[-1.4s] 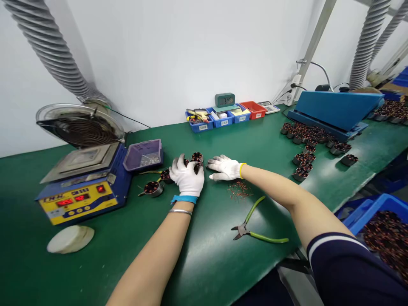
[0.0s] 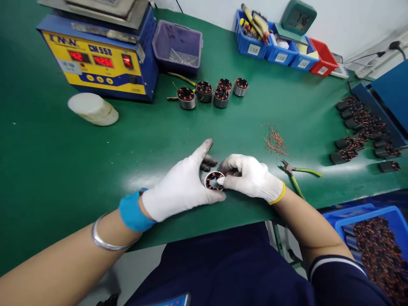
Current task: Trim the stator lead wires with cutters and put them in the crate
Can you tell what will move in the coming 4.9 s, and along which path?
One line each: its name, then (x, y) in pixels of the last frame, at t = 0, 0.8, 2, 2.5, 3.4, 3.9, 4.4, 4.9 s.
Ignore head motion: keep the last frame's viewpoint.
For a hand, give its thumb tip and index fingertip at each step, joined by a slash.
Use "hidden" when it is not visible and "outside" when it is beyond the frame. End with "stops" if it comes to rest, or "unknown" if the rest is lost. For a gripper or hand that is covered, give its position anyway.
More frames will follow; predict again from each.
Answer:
copper-wound stator: (215, 181) (219, 176) (217, 178) (216, 182) (224, 183) (223, 188) (235, 203) (235, 203)
left hand: (224, 194)/(208, 139) (228, 177)/(213, 145) (230, 183)/(215, 175) (224, 185)/(225, 175) (224, 182)/(227, 180) (217, 172)/(220, 165) unknown
right hand: (221, 181)/(221, 174) (236, 176)/(240, 176) (241, 179)/(240, 181) (230, 181)/(223, 178) (226, 187)/(233, 188) (234, 191)/(234, 198) (248, 203)/(241, 205) (247, 202)/(242, 206)

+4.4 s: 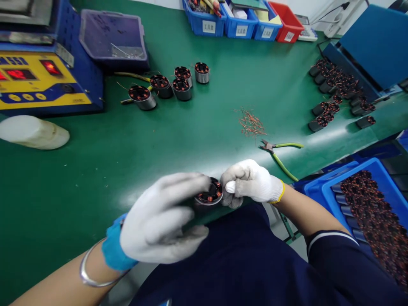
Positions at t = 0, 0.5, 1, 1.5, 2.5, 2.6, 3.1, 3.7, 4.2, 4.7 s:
green-handled cutters: (274, 150) (274, 150) (274, 150) (274, 150) (276, 152) (274, 152) (269, 147) (230, 168) (228, 163) (270, 158)
copper-wound stator: (209, 192) (207, 192) (200, 199) (202, 179) (193, 158) (193, 157) (196, 155) (197, 151) (197, 151) (196, 158)
right hand: (222, 189)/(220, 193) (221, 188)/(222, 193) (216, 191)/(218, 196) (218, 194)/(211, 165) (286, 168)/(287, 151) (284, 166)/(288, 153) (276, 157)/(273, 141) (232, 186)/(219, 163) (229, 176)/(219, 157) (270, 168)/(277, 149)

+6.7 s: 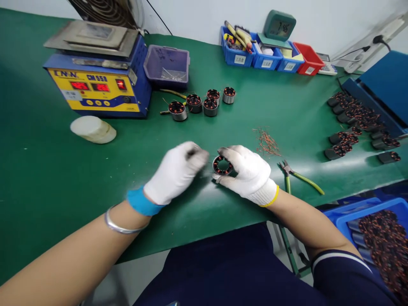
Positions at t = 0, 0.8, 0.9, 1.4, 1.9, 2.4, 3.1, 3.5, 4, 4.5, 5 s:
green-handled cutters: (292, 175) (292, 175) (292, 175) (292, 175) (292, 175) (292, 175) (292, 175) (292, 175) (292, 175) (290, 179) (249, 167)
copper-wound stator: (222, 166) (223, 167) (221, 170) (222, 165) (214, 172) (213, 175) (212, 178) stops
left hand: (205, 148)/(197, 159) (174, 131)/(173, 142) (200, 146)/(196, 154) (218, 166)/(206, 175) (207, 148)/(199, 153) (209, 169)/(205, 175) (196, 144)/(194, 146) (216, 160)/(214, 161) (216, 168)/(208, 151) (220, 164)/(219, 150) (222, 166)/(221, 151)
right hand: (217, 174)/(218, 150) (217, 175)/(219, 156) (216, 177)/(218, 158) (213, 177)/(222, 157) (212, 184)/(216, 165) (210, 191)/(214, 164) (206, 191)/(213, 169) (205, 189)/(216, 170) (271, 204)/(292, 160) (296, 190)/(296, 178) (262, 178)/(252, 153)

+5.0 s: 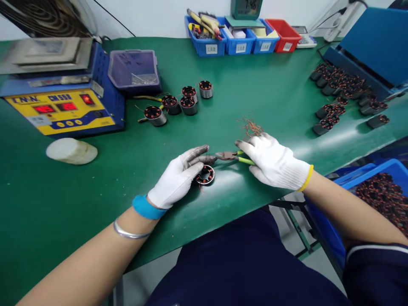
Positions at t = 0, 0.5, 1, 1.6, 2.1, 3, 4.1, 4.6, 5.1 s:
green-handled cutters: (237, 157) (230, 156) (231, 150) (221, 148) (223, 150) (251, 166) (268, 159) (285, 146) (285, 146)
copper-wound stator: (189, 105) (189, 105) (189, 105) (189, 105) (189, 105) (189, 105) hidden (206, 147) (205, 176)
left hand: (208, 161)/(207, 147) (209, 162)/(209, 147) (209, 162)/(208, 145) (207, 158)/(208, 143) (207, 157)/(208, 143) (211, 155)/(205, 142) (223, 114)/(206, 94) (215, 149)/(207, 148) (215, 180)/(196, 146)
right hand: (252, 166)/(239, 143) (247, 162)/(234, 143) (243, 157)/(234, 145) (235, 149)/(220, 133) (236, 153)/(227, 143) (249, 176)/(251, 150) (263, 181)/(265, 166) (256, 178)/(256, 162) (217, 166)/(218, 168)

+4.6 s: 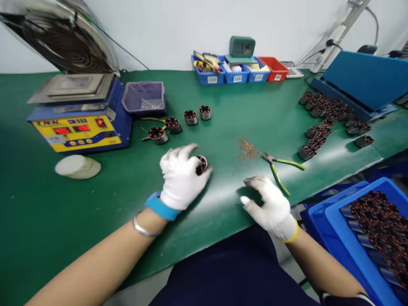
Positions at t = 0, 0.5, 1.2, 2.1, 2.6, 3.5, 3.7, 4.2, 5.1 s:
copper-wound stator: (200, 165) (194, 192) (193, 192) (190, 191) (190, 192) (194, 194) (198, 193) (200, 194) (203, 195)
left hand: (209, 166)/(202, 165) (207, 197)/(191, 164) (203, 199)/(189, 158) (200, 201)/(192, 157) (200, 200)/(193, 157) (204, 195)/(206, 188) (205, 195)/(207, 193) (207, 195)/(207, 195) (206, 208)/(209, 188)
right hand: (246, 195)/(246, 179) (210, 183)/(211, 184) (205, 179)/(209, 173) (209, 176)/(216, 183) (201, 178)/(195, 181) (210, 191)/(210, 189) (216, 192)/(214, 192) (205, 199)/(214, 200) (217, 201)/(217, 205)

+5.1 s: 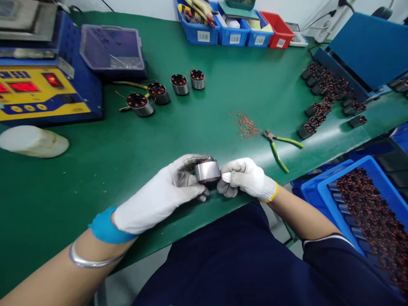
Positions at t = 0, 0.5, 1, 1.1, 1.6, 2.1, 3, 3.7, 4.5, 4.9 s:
green-handled cutters: (276, 143) (276, 143) (276, 143) (276, 143) (276, 143) (276, 143) (276, 143) (279, 145) (242, 172) (229, 178)
copper-wound stator: (208, 171) (206, 182) (207, 179) (203, 173) (203, 187) (207, 179) (199, 173) (193, 164) stops
left hand: (211, 186)/(210, 165) (203, 167)/(209, 191) (203, 162)/(212, 178) (207, 171)/(206, 169) (190, 157)/(210, 165) (213, 188)/(209, 164) (209, 180)/(202, 163) (197, 162)/(200, 163) (202, 159)/(202, 162) (202, 159)/(203, 160)
right hand: (220, 178)/(219, 183) (221, 179)/(220, 183) (218, 183)/(217, 186) (218, 181)/(218, 186) (220, 180)/(219, 184) (219, 177)/(220, 184) (263, 162)/(261, 154) (286, 163)/(291, 139) (250, 190)/(236, 169) (230, 197)/(220, 181)

